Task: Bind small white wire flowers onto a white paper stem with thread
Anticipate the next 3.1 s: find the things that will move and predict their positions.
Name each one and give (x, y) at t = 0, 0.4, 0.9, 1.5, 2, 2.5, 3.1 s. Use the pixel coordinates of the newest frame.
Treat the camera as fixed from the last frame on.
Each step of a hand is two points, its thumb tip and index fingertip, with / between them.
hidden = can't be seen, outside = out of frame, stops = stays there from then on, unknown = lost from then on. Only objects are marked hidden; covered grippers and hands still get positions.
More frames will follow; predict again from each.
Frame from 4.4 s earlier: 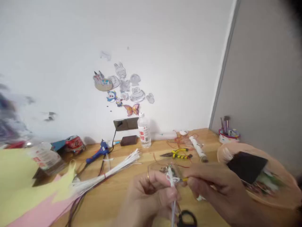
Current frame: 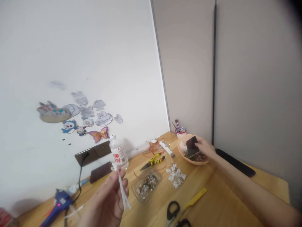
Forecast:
white looped wire flower with stem: (118, 173) (113, 173) (84, 177) (96, 166) (97, 167) (95, 167) (98, 168)
black smartphone: (192, 146) (157, 187) (135, 210) (132, 216) (122, 222) outside (123, 224)
left hand: (119, 176)/(121, 168) (110, 169)/(115, 165) (90, 176)/(94, 173) (102, 166)/(105, 164) (101, 167)/(104, 167) stops
right hand: (192, 140)/(192, 137) (167, 169)/(158, 161) (153, 194)/(141, 184) (149, 202)/(139, 182) outside/(130, 187) outside outside

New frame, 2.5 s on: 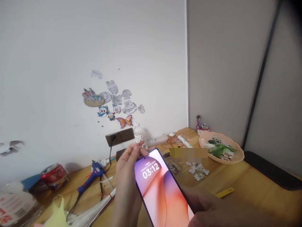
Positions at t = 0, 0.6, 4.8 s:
black smartphone: (163, 192) (165, 193) (213, 146)
right hand: outside/(160, 204) (180, 207)/(166, 201) (194, 195)/(192, 194)

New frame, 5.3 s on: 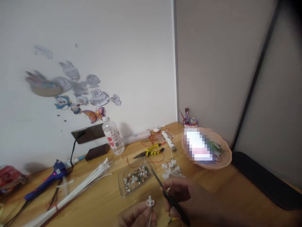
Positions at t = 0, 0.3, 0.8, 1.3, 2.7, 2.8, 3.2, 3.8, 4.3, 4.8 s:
white looped wire flower with stem: hidden hidden (155, 219) (150, 218) (145, 220) (144, 221) (143, 224) (143, 226) (136, 217) (139, 220)
yellow tweezers: (175, 219) (175, 219) (175, 219) (175, 219) (179, 190) (174, 199) (160, 205) (156, 214) (155, 208) (157, 210)
black-handled scissors: (171, 199) (177, 197) (178, 216) (173, 211) outside stops
right hand: (170, 218)/(162, 195) (174, 214)/(167, 193) outside/(176, 214) (180, 220)/(168, 205) (182, 191)/(171, 190) (176, 196)/(164, 195) (160, 207)/(153, 210) (160, 213)/(156, 218) (156, 209)/(154, 220) (157, 213)/outside

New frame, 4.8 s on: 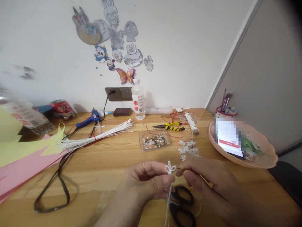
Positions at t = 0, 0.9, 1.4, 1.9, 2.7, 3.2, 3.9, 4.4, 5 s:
white looped wire flower with stem: (170, 170) (165, 171) (165, 171) (163, 167) (169, 168) (170, 169) (174, 177) stops
yellow tweezers: (185, 171) (193, 216) (192, 220) (190, 224) (189, 166) (188, 170) (186, 176) (186, 179) (188, 173)
left hand: (174, 175)/(171, 173) (174, 176)/(175, 176) (174, 177)/(169, 175) (170, 172)/(165, 169) (176, 175)/(181, 176) (176, 175)/(180, 181) (181, 185)/(186, 192) unknown
right hand: (186, 173)/(182, 182) (187, 191)/(173, 181) unknown

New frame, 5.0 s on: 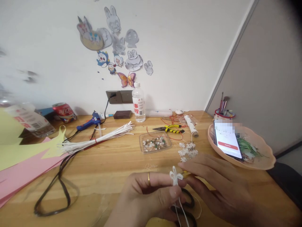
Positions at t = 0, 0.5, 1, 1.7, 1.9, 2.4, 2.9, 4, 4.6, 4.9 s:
white looped wire flower with stem: (176, 178) (166, 167) (167, 166) (176, 174) (177, 175) (173, 167) (170, 166) (175, 173) (177, 173) (179, 174)
yellow tweezers: (187, 173) (196, 189) (189, 210) (208, 185) (208, 185) (190, 164) (191, 167) (190, 173) (199, 177) hidden
left hand: (187, 189)/(187, 189) (173, 173)/(175, 172) (170, 172)/(172, 173) (182, 181)/(186, 178) (181, 184)/(185, 179) (177, 171)/(179, 172) (175, 170)/(179, 173) (180, 179)/(186, 186) (182, 176)/(186, 183) (183, 178)/(188, 184)
right hand: (188, 176)/(182, 170) (180, 186)/(178, 189) (186, 194)/(176, 195) (191, 181)/(183, 176) (191, 178)/(184, 178) (192, 163)/(183, 160) (185, 167)/(182, 168) (187, 172)/(186, 176) (188, 173)/(188, 182) (187, 171)/(189, 184)

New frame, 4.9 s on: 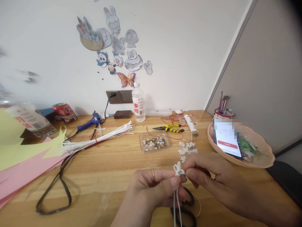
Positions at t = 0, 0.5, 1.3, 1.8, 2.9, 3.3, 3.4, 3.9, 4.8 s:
white looped wire flower with stem: (178, 172) (177, 171) (176, 169) (176, 169) (175, 171) (176, 170) (173, 168) (176, 174) (167, 163)
yellow tweezers: hidden hidden (202, 175) (202, 174) hidden hidden hidden (196, 168) (184, 178)
left hand: (182, 176)/(187, 181) (181, 177)/(188, 186) (181, 175)/(185, 181) (180, 175)/(185, 184) (180, 177)/(185, 185) (180, 176)/(183, 182) (178, 174)/(181, 180) (187, 183)/(185, 187) (173, 170)/(170, 165)
right hand: (186, 169)/(188, 182) (187, 170)/(189, 183) (184, 170)/(184, 179) (184, 170)/(187, 182) (182, 170)/(189, 187) (184, 171)/(187, 185) (184, 171)/(184, 180) (180, 173)/(181, 175) (175, 181)/(175, 182)

